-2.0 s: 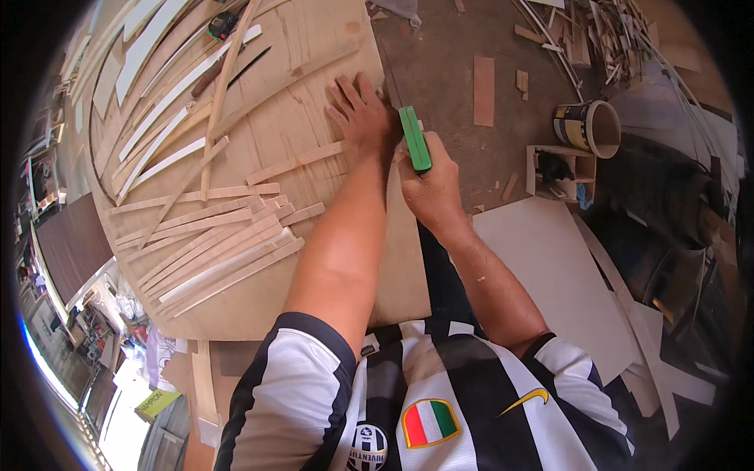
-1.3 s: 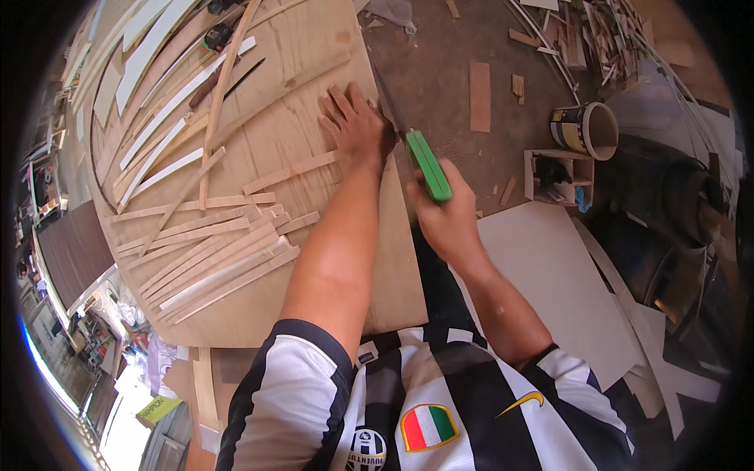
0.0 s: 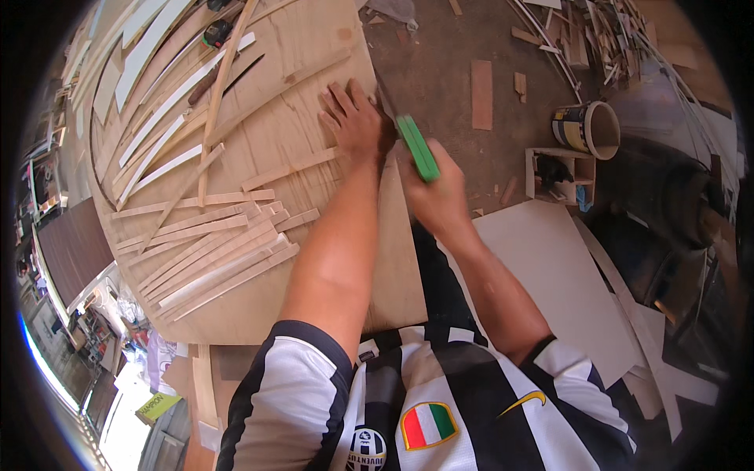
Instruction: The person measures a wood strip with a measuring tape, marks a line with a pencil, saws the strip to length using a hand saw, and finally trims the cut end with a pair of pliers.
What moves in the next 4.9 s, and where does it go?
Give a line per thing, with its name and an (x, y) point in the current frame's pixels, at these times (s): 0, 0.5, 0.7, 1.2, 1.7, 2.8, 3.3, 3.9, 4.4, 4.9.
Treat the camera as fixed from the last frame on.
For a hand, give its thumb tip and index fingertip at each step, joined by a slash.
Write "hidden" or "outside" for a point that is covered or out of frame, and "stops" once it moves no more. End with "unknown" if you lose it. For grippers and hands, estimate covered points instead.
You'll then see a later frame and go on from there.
green-handled hand saw: (401, 119) (408, 140) (396, 116) (400, 125) (412, 160) (404, 158) (434, 163) (400, 142) (304, 134) (297, 135)
thin light wood strip: (324, 157) (324, 160) (324, 159) (324, 156) (324, 161) (319, 162) (323, 162) (295, 156) (263, 196) (408, 186)
left hand: (372, 102)/(348, 84) (371, 103)/(346, 85) (372, 103)/(348, 85) (373, 104)/(350, 86) (368, 105)/(346, 86) (365, 101)/(342, 84) (372, 104)/(349, 87) (350, 131)/(338, 121) (230, 134)/(258, 136) (407, 114)/(415, 127)
right hand: (411, 168)/(416, 164) (413, 183)/(417, 176) (406, 169)/(411, 159) (409, 180)/(415, 171) (416, 205)/(419, 188) (413, 202)/(414, 190) (435, 214)/(439, 200) (422, 224)/(424, 209) (342, 206)/(330, 190) (424, 174)/(423, 159)

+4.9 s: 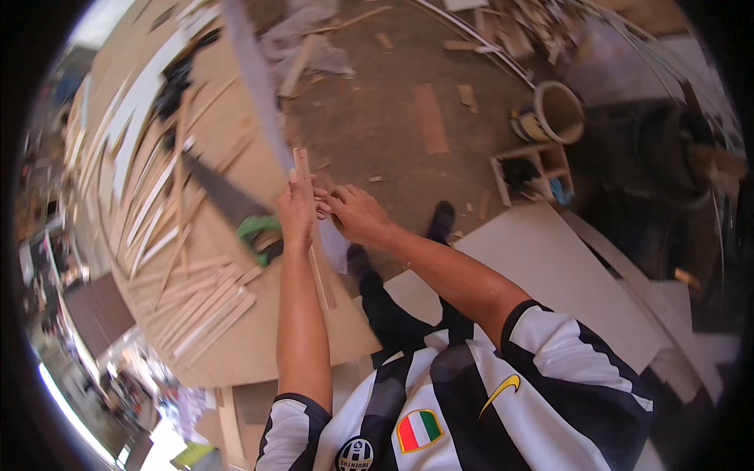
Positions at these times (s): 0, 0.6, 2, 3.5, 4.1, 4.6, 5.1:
thin light wood strip: (315, 230) (484, 159) (532, 136) (538, 38) (505, 21) (442, 0) outside
red-handled cutting pliers: hidden hidden hidden (555, 38) outside outside outside
left hand: (294, 172)/(315, 178) (500, 120)/(498, 136) (535, 131)/(528, 140) (563, 27)/(551, 24) outside outside outside
right hand: (336, 216)/(330, 203) (504, 158)/(506, 142) (533, 164)/(533, 165) (576, 63)/(587, 61) (561, 14)/outside (475, 19)/outside (446, 4)/outside

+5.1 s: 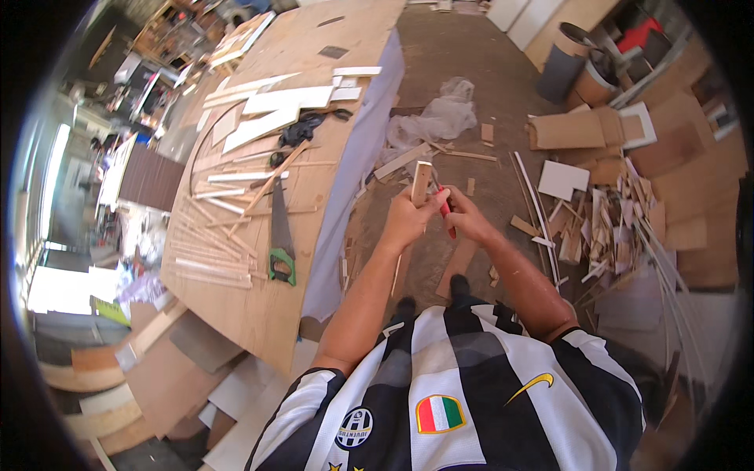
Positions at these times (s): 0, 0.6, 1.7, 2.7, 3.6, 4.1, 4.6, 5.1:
thin light wood strip: (412, 212) (302, 256) (269, 298) (307, 206) (290, 194) (280, 212) (283, 223) (278, 235)
red-handled cutting pliers: (443, 200) (346, 203) (283, 266) (341, 183) (355, 148) (326, 147) (284, 189) (297, 188)
left hand: (441, 193)/(434, 202) (298, 248)/(312, 254) (267, 296)/(281, 304) (310, 205)/(313, 224) (233, 201)/(251, 193) (237, 253)/(248, 245) (293, 223)/(288, 230) (281, 234)/(286, 247)
right hand: (441, 226)/(434, 195) (363, 229)/(345, 213) (295, 273)/(287, 254) (345, 198)/(351, 176) (348, 169)/(358, 158) (318, 175)/(321, 165) (284, 205)/(286, 197) (295, 204)/(302, 186)

